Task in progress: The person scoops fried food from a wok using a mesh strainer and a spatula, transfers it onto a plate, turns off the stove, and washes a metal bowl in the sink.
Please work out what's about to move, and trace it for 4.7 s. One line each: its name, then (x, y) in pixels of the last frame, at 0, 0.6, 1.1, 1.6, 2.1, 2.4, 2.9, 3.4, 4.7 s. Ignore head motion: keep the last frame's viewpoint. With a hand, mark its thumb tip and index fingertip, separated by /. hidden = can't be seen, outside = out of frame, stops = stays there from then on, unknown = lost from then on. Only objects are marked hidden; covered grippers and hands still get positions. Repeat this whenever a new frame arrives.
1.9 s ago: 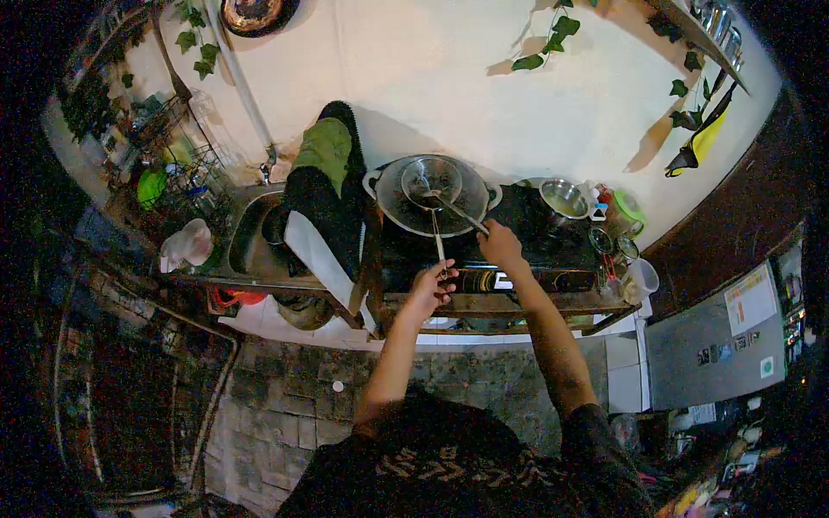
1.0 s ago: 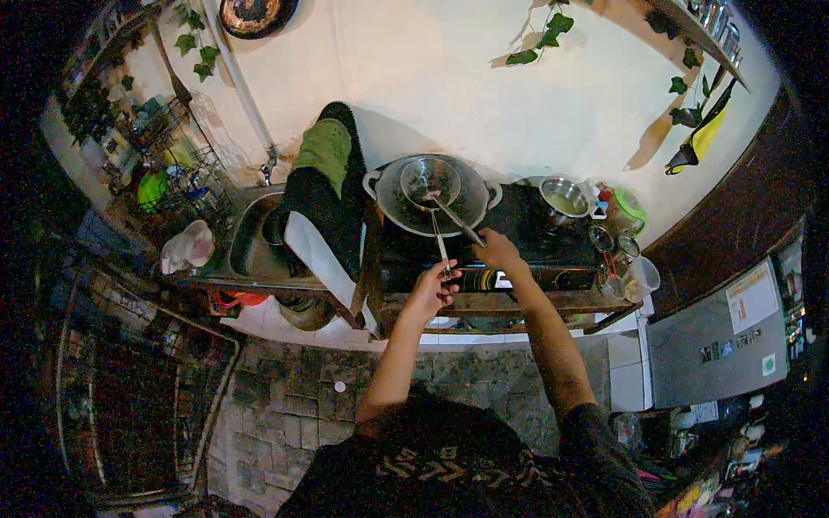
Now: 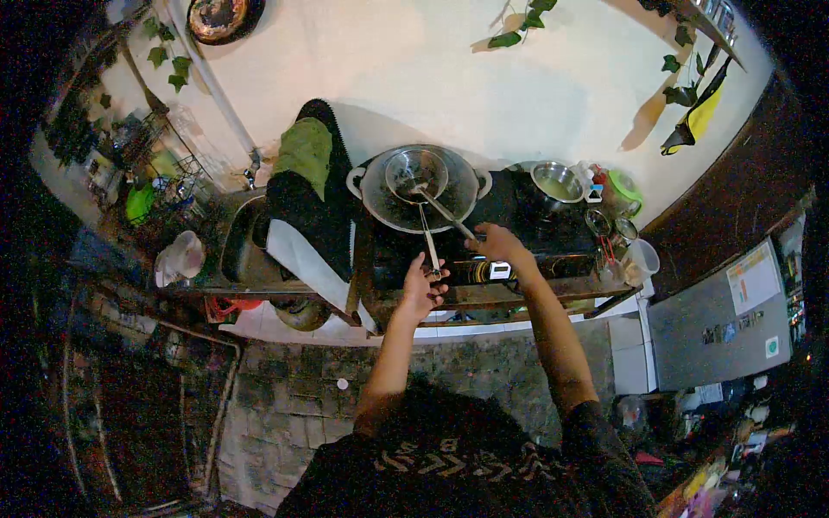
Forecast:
steel bowl: (558, 183) (558, 183) (571, 179) (583, 212) (529, 361) (395, 408) (241, 310) (231, 252) (234, 215)
left hand: (421, 254)/(442, 263) (491, 299)/(488, 312) (546, 189)/(532, 188) (558, 235)/(546, 225) (502, 386)/(491, 376) (375, 427)/(372, 431) (231, 325)/(230, 326) (225, 264)/(221, 266) (236, 231)/(234, 221)
right hand: (467, 244)/(481, 229) (551, 208)/(558, 207) (575, 195)/(575, 197) (589, 240)/(590, 231) (555, 365)/(555, 357) (437, 399)/(436, 383) (279, 312)/(286, 307) (260, 268)/(265, 264) (264, 259)/(271, 254)

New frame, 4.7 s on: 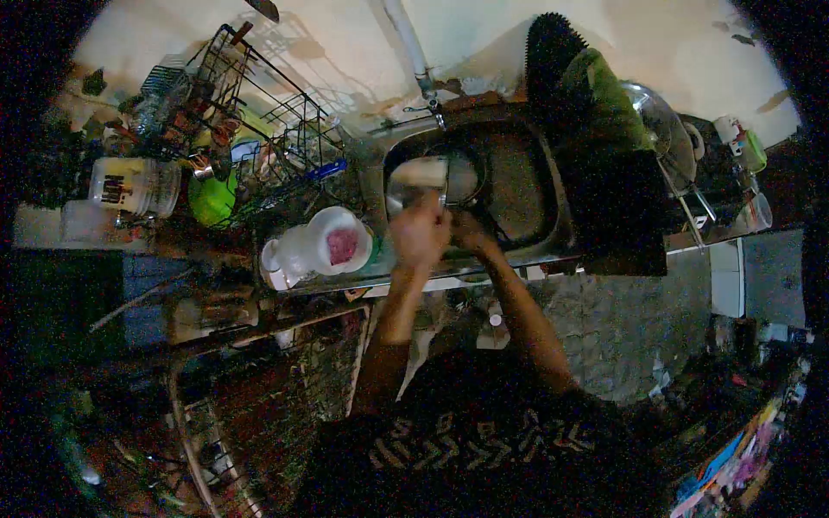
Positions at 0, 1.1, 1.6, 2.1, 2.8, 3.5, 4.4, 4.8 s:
steel bowl: (418, 185) (420, 219) (425, 220) (404, 203) (395, 191) (440, 187) (403, 186) (409, 184)
black saucepan: (464, 176) (464, 176) (464, 176) (452, 171) (466, 171) (509, 163) (491, 176) (487, 174)
metal tap handle: (433, 106) (411, 104) (409, 109) (427, 103) stops
left hand: (442, 214)/(435, 199) (417, 227)/(389, 209) (436, 238)/(443, 223) (422, 234)/(425, 219) (415, 220)/(416, 202) (460, 216)/(461, 210) (425, 222)/(423, 200) (419, 221)/(421, 204)
right hand: (446, 228)/(447, 216) (393, 105)/(393, 94) (391, 116)/(390, 98) (464, 209)/(467, 206) (477, 208)/(484, 205) (524, 228)/(547, 217) (503, 235)/(512, 216) (496, 234)/(501, 216)

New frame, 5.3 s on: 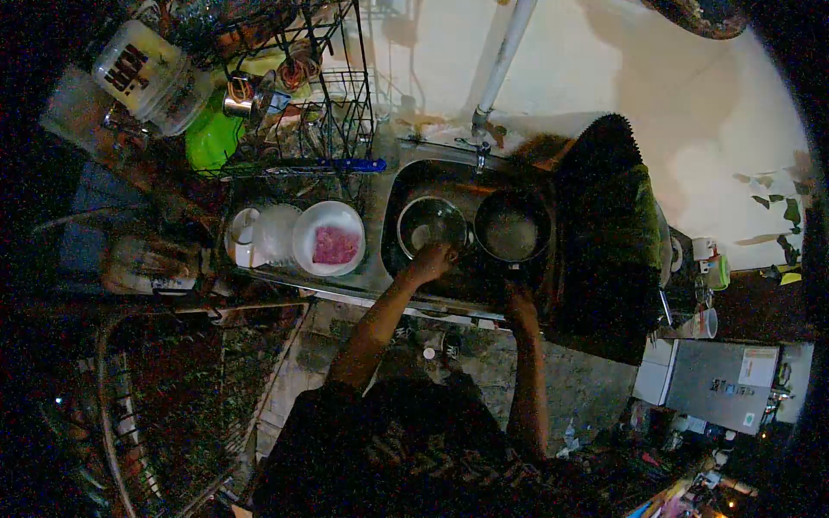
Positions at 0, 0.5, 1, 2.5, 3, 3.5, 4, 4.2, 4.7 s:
steel bowl: (431, 229) (425, 226) (430, 227) (432, 227) (435, 226) (459, 225) (456, 208) stops
black saucepan: (510, 227) (487, 219) (499, 223) (495, 221) (496, 222) (511, 223) (491, 226) (469, 228) (475, 230)
left hand: (451, 262)/(451, 245) (439, 240)/(438, 226) (457, 248)/(454, 242) (463, 243)/(461, 231) (461, 261)/(460, 249) (451, 230)/(442, 204) (461, 213)/(454, 191) (469, 247)/(480, 221) (482, 189)/(484, 171)
right hand: (508, 298)/(515, 283) (492, 284)/(503, 273) (498, 288)/(504, 278) (498, 296)/(510, 279) (495, 307)/(512, 292) (500, 299)/(516, 286) (488, 288)/(501, 278) (471, 267)/(476, 262) (489, 244)/(493, 239)

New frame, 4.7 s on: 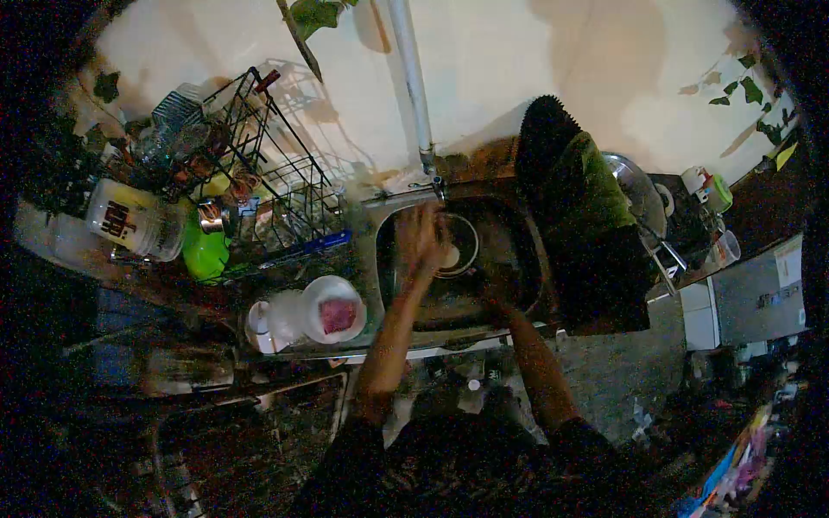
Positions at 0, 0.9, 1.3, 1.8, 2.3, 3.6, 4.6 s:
left hand: (442, 224)/(437, 208) (453, 195)/(438, 205) (431, 215)/(430, 214) (434, 217)/(449, 215) (442, 212)/(457, 211) (416, 263)/(408, 251) (424, 275)/(421, 276)
right hand: (480, 267)/(485, 261) (435, 200)/(443, 194) (444, 210)/(450, 201) (438, 210)/(442, 201) (448, 209)/(449, 200) (435, 257)/(436, 234) (460, 264)/(463, 254)

